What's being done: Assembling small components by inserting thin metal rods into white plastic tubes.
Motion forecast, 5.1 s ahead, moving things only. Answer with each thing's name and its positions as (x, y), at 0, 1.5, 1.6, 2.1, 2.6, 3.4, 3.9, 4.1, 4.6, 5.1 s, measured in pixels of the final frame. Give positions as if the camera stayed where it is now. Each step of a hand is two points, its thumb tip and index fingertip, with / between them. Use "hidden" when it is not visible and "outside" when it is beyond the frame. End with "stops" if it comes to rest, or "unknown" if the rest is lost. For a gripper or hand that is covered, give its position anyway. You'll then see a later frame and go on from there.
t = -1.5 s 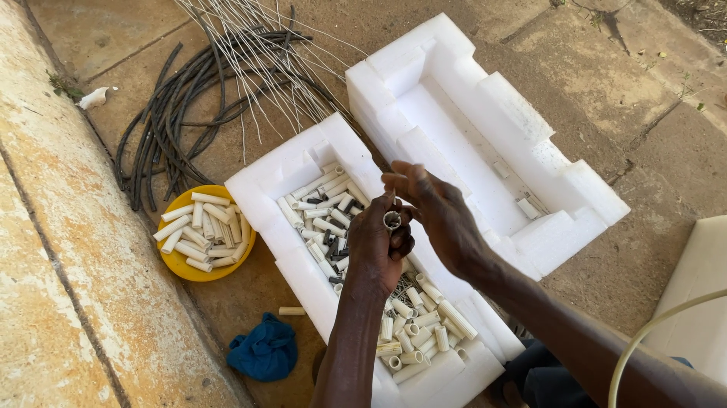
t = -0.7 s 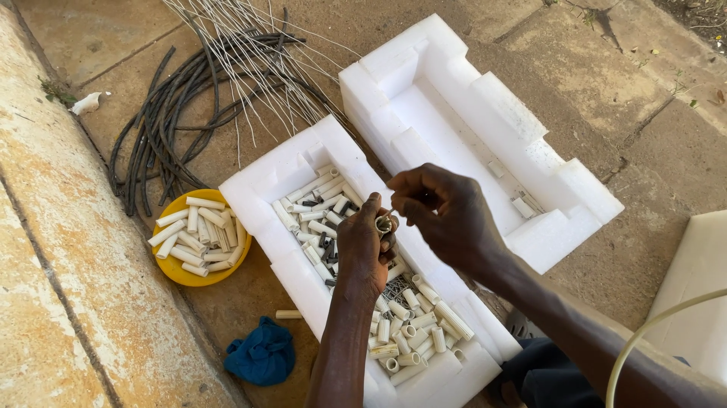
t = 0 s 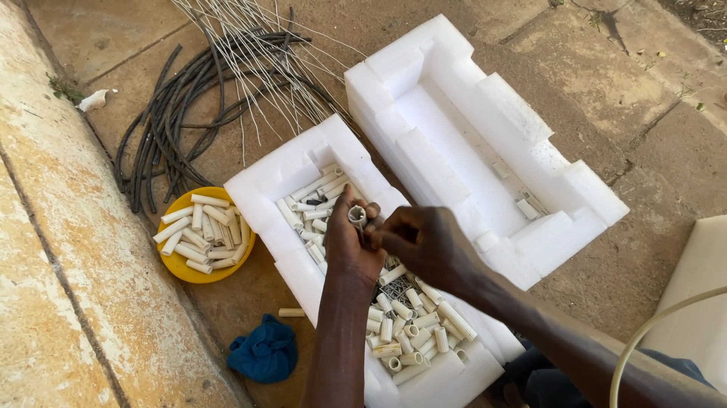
short white plastic tube: (357, 215) (366, 209) (373, 210) (378, 216) (378, 216) (380, 216) (382, 217) (384, 217) (382, 218) (390, 207)
thin metal rod: (362, 232) (383, 208) (391, 206) (386, 214) (384, 215) hidden hidden hidden hidden hidden
left hand: (348, 186)/(361, 205) (347, 186)/(367, 194) (351, 182)/(378, 196) (362, 184)/(388, 203) (362, 184)/(384, 206) (373, 190)/(401, 204) (372, 195)/(395, 198) (369, 199)/(386, 199) (366, 208)/(368, 197) (353, 189)/(363, 178)
right hand: (376, 240)/(378, 240) (397, 213)/(394, 212) (401, 207)/(396, 205) (399, 223)/(391, 223) (403, 221)/(390, 217) (405, 185)/(405, 176) (382, 201)/(383, 193) (374, 228)/(359, 194) (380, 223)/(376, 208) (397, 201)/(392, 190)

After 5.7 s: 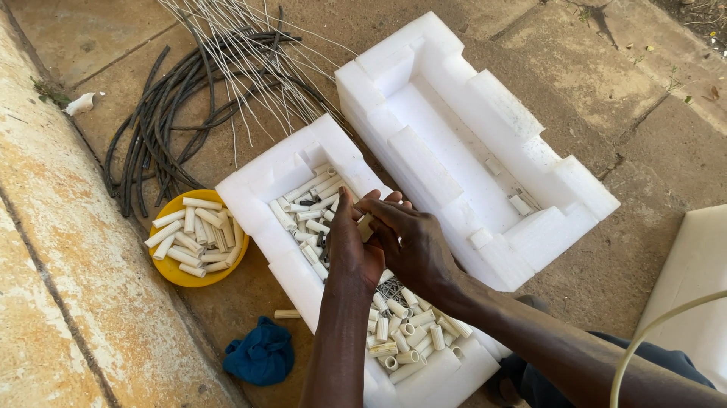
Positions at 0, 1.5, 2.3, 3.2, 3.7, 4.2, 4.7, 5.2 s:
short white plastic tube: (366, 227) (359, 214) (351, 212) (331, 219) (329, 222) (371, 227) (377, 226) (377, 226)
small bunch of thin metal rods: hidden hidden (393, 275) (376, 255) (374, 241) (387, 223) (390, 215) (393, 218)
left hand: (343, 191)/(380, 193) (343, 184)/(358, 202) (333, 183)/(349, 199) (317, 189)/(329, 205) (317, 192)/(328, 209) (366, 194)/(378, 217) (373, 192)/(388, 215) (364, 200)/(383, 218)
right hand: (369, 222)/(359, 201) (389, 287)/(393, 290) (393, 282)/(394, 285) (382, 270)/(365, 260) (384, 237)/(375, 238) (395, 221)/(386, 220) (383, 217)/(382, 214) (395, 213)/(384, 209)

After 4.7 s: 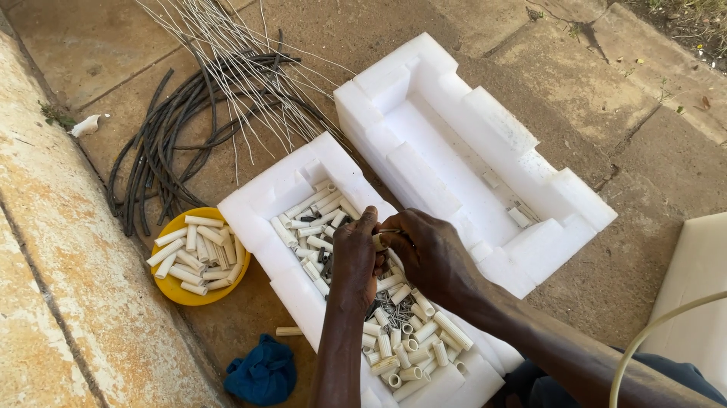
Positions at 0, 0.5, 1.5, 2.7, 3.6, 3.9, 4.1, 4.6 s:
right hand: (382, 233)/(381, 230) (393, 229)/(382, 225) (403, 229)/(388, 224) (389, 234)/(378, 230) (398, 226)/(393, 203) (404, 230)/(396, 192) (404, 229)/(396, 185) (417, 218)/(422, 159)

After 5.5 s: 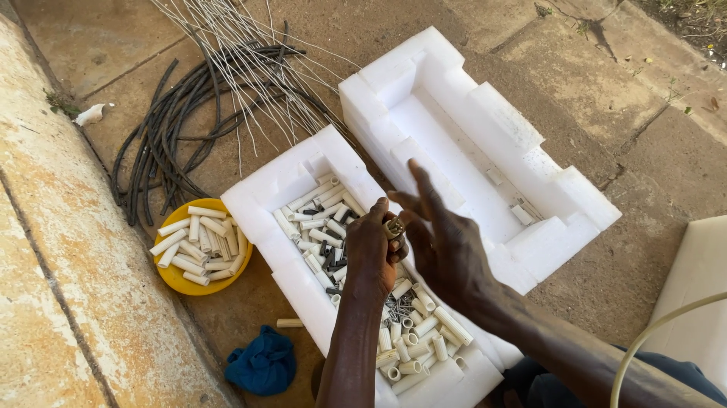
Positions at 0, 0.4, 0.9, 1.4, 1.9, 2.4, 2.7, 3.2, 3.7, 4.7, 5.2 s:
short white plastic tube: (393, 229) (390, 227) (387, 226) (384, 224) (373, 229) (364, 227) (370, 225) (385, 223) (382, 219) (337, 232) (334, 235)
small bunch of thin metal rods: hidden hidden hidden hidden hidden hidden hidden hidden (401, 289) (386, 266) (384, 269)
left hand: (384, 200)/(396, 217) (394, 206)/(406, 225) (400, 219)/(408, 221) (366, 203)/(389, 200) (347, 196)/(386, 200) (337, 190)/(372, 210) (350, 185)/(379, 205) (388, 196)/(390, 190) (384, 190)/(384, 182) (332, 194)/(341, 196) (330, 199)/(338, 199)
right hand: (405, 222)/(412, 166) (382, 223)/(389, 180) (377, 223)/(382, 184) (407, 188)/(399, 183) (385, 222)/(379, 205) (395, 244)/(397, 244) (408, 306)/(407, 310) (398, 309)/(396, 308) (410, 294)/(403, 290) (383, 276)/(376, 269) (382, 258)/(371, 260)

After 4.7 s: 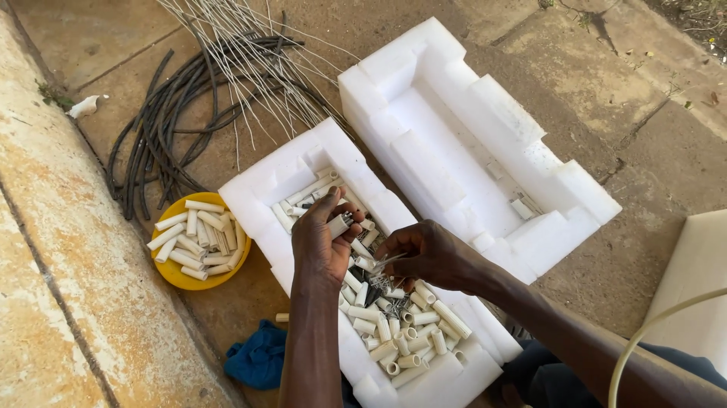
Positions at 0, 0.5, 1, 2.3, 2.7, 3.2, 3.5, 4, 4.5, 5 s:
short white plastic tube: (337, 227) (335, 230) (339, 228) (367, 235) (364, 234) (378, 234) (376, 233) (373, 231) (366, 228) (359, 224)
small bunch of thin metal rods: (387, 261) (385, 264) (387, 261) hidden (403, 229) (389, 229) hidden hidden hidden (407, 246)
left hand: (333, 188)/(341, 191) (330, 194)/(338, 194) (337, 194)/(339, 196) (370, 199)/(374, 199) (365, 202)/(370, 202) (375, 199)/(381, 196) (380, 202)/(389, 197) (366, 200)/(377, 195) (367, 198)/(378, 195) (357, 191)/(364, 192)
right hand: (384, 271)/(377, 263) (383, 253)/(373, 255) (384, 255)/(377, 251) (384, 224)/(379, 213) (407, 219)/(393, 216) (389, 213)/(387, 218) (382, 214)/(380, 222) (394, 191)/(386, 223) (375, 212)/(368, 232) (400, 214)/(385, 229)

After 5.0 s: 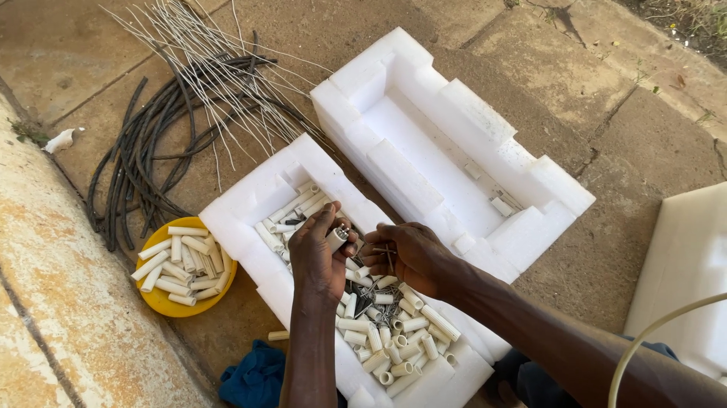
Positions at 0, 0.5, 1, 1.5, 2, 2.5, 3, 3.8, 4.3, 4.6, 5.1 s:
short white plastic tube: (336, 238) (327, 239) (333, 237) (341, 239) (343, 242) (347, 245) (352, 246) (351, 244) (357, 246) (352, 242) (348, 240)
small bunch of thin metal rods: (386, 255) (384, 247) (395, 242) (360, 228) (366, 228) (366, 236) (364, 241) hidden hidden hidden (398, 217)
left hand: (331, 205)/(340, 205) (323, 205)/(328, 206) (330, 210)/(333, 207) (339, 210)/(346, 205) (342, 206)/(350, 200) (353, 207)/(362, 197) (360, 207)/(369, 197) (357, 209)/(365, 202) (362, 213)/(369, 204) (355, 209)/(361, 199) (348, 208)/(353, 201)
right hand: (377, 224)/(363, 240) (378, 226)/(368, 232) (384, 226)/(375, 227) (369, 220)/(367, 229) (376, 213)/(369, 222) (377, 224)/(367, 220) (376, 231)/(362, 227) (388, 188)/(357, 214) (350, 223)/(349, 214) (391, 188)/(378, 212) (393, 197)/(384, 204)

